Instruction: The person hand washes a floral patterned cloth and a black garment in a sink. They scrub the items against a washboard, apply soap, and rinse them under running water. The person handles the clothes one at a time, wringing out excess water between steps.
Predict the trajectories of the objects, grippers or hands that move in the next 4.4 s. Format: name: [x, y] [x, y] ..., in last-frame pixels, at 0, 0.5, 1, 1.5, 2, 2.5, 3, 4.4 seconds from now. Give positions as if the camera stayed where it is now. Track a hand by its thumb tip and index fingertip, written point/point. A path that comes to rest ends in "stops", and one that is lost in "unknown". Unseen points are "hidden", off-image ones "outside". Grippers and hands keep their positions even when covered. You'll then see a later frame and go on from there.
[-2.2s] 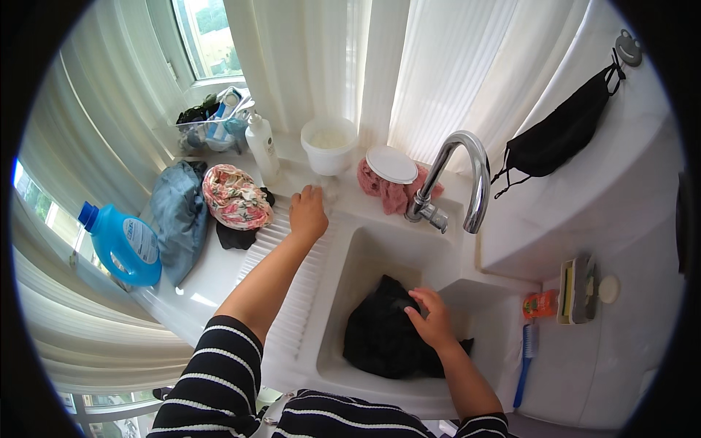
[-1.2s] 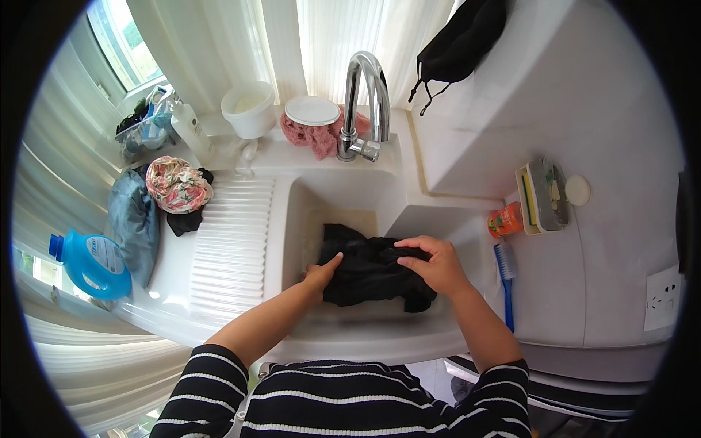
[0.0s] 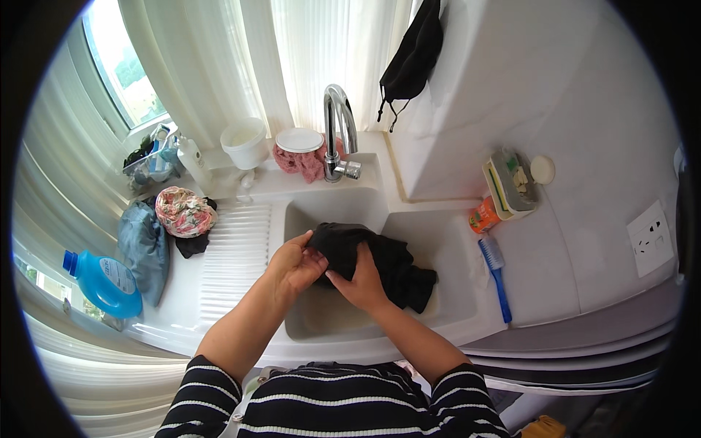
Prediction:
black garment: [367, 261] [349, 257] [350, 256] [346, 268] [349, 268] [340, 258] [348, 249] [383, 276]
left hand: [309, 231]/[316, 233] [328, 268]/[331, 268] [330, 256]/[328, 262] [339, 273]/[334, 269] [340, 262]/[348, 263] [325, 232]/[333, 226] [342, 226]/[352, 234] [335, 256]/[334, 254]
right hand: [340, 264]/[348, 243] [342, 264]/[345, 236] [362, 237]/[357, 224] [344, 248]/[332, 253] [327, 273]/[323, 270] [363, 270]/[373, 249] [339, 270]/[353, 266] [436, 256]/[447, 238]

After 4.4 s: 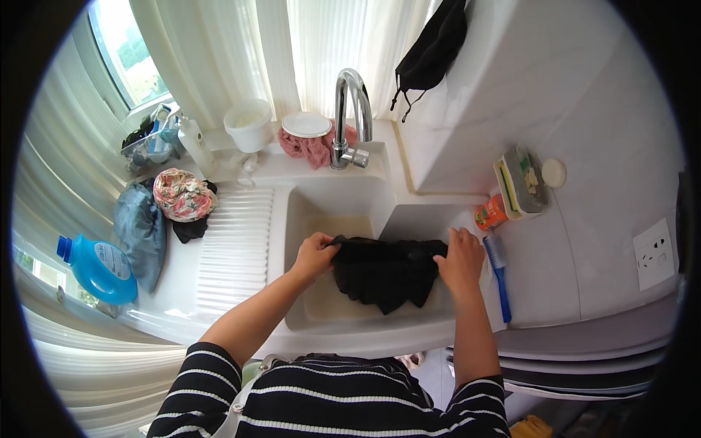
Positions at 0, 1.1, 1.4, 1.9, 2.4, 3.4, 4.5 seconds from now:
black garment: [386, 268] [381, 251] [388, 262] [348, 260] [347, 257] [331, 263] [325, 266]
left hand: [337, 246]/[336, 243] [397, 306]/[392, 295] [363, 262]/[371, 264] [302, 223]/[328, 225] [316, 223]/[349, 227] [298, 226]/[331, 228] [287, 222]/[298, 220]
right hand: [440, 251]/[452, 233] [394, 225]/[383, 220] [402, 225]/[397, 223] [366, 230]/[372, 228] [333, 250]/[323, 248] [343, 257]/[342, 242] [347, 258]/[338, 247]

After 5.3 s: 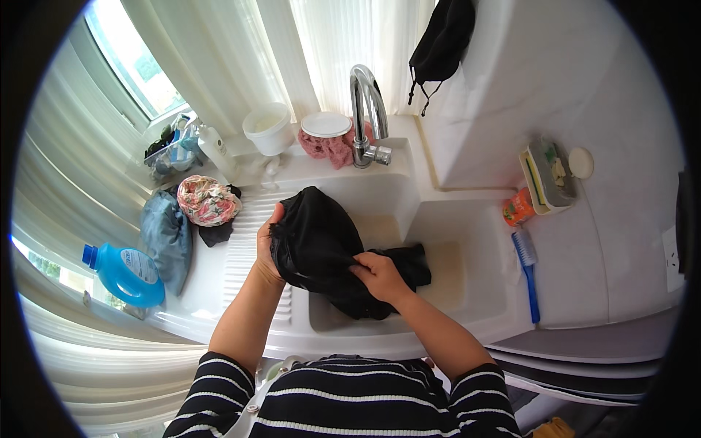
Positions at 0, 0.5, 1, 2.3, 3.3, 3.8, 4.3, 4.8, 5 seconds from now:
black garment: [326, 252] [346, 236] [361, 259] [377, 260] [363, 249] [290, 225] [266, 223] [247, 239] [248, 256]
left hand: [276, 202]/[311, 200] [304, 178]/[330, 173] [300, 229]/[302, 223] [381, 303]/[367, 266] [327, 242]/[334, 223] [240, 219]/[242, 187] [227, 214]/[232, 188] [274, 288]/[260, 255] [276, 309]/[267, 278]
right hand: [349, 269]/[348, 259] [346, 261]/[347, 246] [415, 265]/[421, 261] [396, 281]/[392, 249] [400, 271]/[413, 248] [368, 254]/[377, 226] [388, 243]/[392, 227] [295, 234]/[278, 212] [280, 246]/[264, 236]

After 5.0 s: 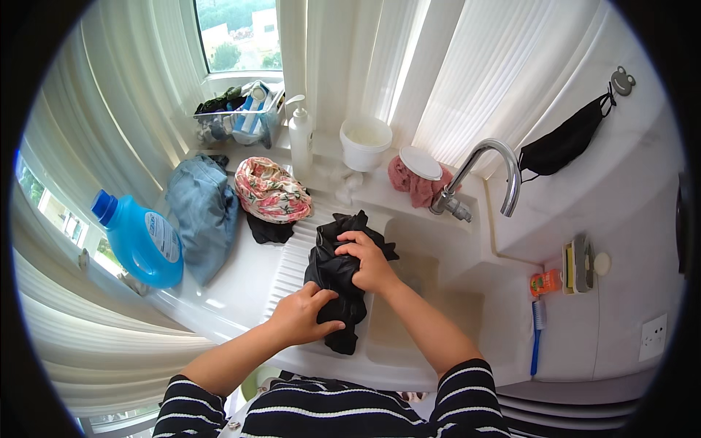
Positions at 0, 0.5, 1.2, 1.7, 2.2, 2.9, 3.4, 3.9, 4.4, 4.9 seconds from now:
black garment: [338, 276] [339, 285] [340, 277] [340, 272] [332, 275] [340, 275] [336, 274] [328, 289] stops
left hand: [340, 331]/[333, 298] [358, 259]/[344, 221] unknown
right hand: [350, 267]/[338, 252] [355, 237]/[343, 212] [361, 146]/[359, 142] [362, 143]/[363, 141] [362, 213]/[356, 212] [376, 249]/[385, 228] [361, 218]/[367, 212] [331, 285]/[332, 263] [328, 291]/[331, 278] [332, 289]/[338, 275]

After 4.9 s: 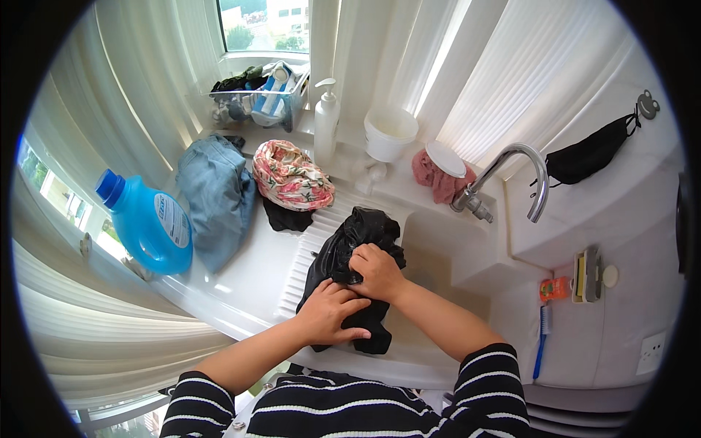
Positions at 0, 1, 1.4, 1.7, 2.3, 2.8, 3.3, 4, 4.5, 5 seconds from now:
black garment: [348, 279] [338, 276] [335, 278] [338, 270] [343, 272] [341, 274] [334, 275] [349, 267] [353, 266] [356, 265]
floral patterned cloth: [291, 175] [291, 175] [291, 175] [291, 175] [291, 175] [286, 172] [268, 166] [270, 172] stops
small dark cloth: [287, 217] [287, 217] [287, 217] [287, 217] [287, 217] [287, 217] [302, 181] [264, 215] stops
left hand: [365, 333]/[366, 304] [343, 325]/[343, 302] [338, 327]/[343, 303] [340, 323]/[345, 301] [340, 326]/[347, 302] [334, 220]/[331, 189] [300, 222]/[296, 218] [338, 296]/[339, 268] stops
right hand: [348, 282]/[356, 268] [336, 248]/[343, 239] [322, 266]/[328, 254] [347, 227]/[354, 217] [324, 273]/[323, 254] [365, 231]/[367, 216] [331, 277]/[322, 239] [352, 228]/[361, 215] [370, 209]/[377, 201] [365, 212]/[370, 205]

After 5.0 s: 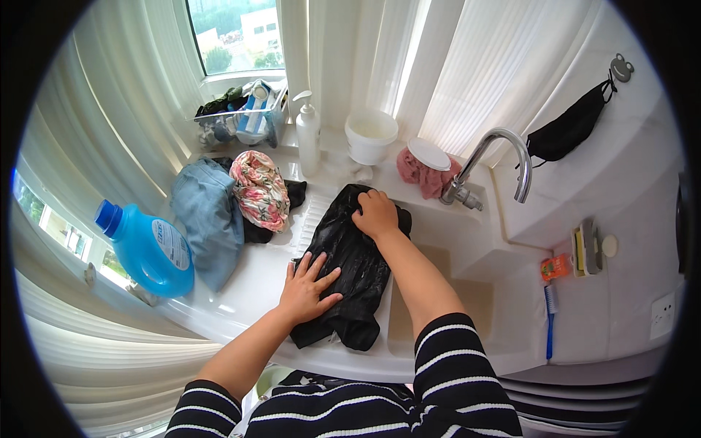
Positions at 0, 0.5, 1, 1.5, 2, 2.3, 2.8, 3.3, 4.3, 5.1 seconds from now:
black garment: [350, 268] [350, 266] [333, 288] [337, 283] [343, 289] [340, 284] [344, 290] [343, 293] [347, 287] [354, 263]
left hand: [340, 299]/[336, 273] [338, 300]/[337, 275] [351, 235]/[347, 219] [348, 216]/[336, 209] [355, 263]/[335, 250] [351, 222]/[336, 211] [353, 223]/[342, 222] [354, 240]/[338, 233] [347, 281]/[344, 252] [347, 225]/[330, 215]
right hand: [354, 216]/[358, 209] [360, 218]/[362, 210] [344, 259]/[362, 227] [349, 239]/[360, 227] [355, 280]/[364, 260] [348, 239]/[363, 222] [353, 242]/[362, 226] [351, 265]/[361, 243] [353, 286]/[357, 253] [346, 243]/[361, 219]

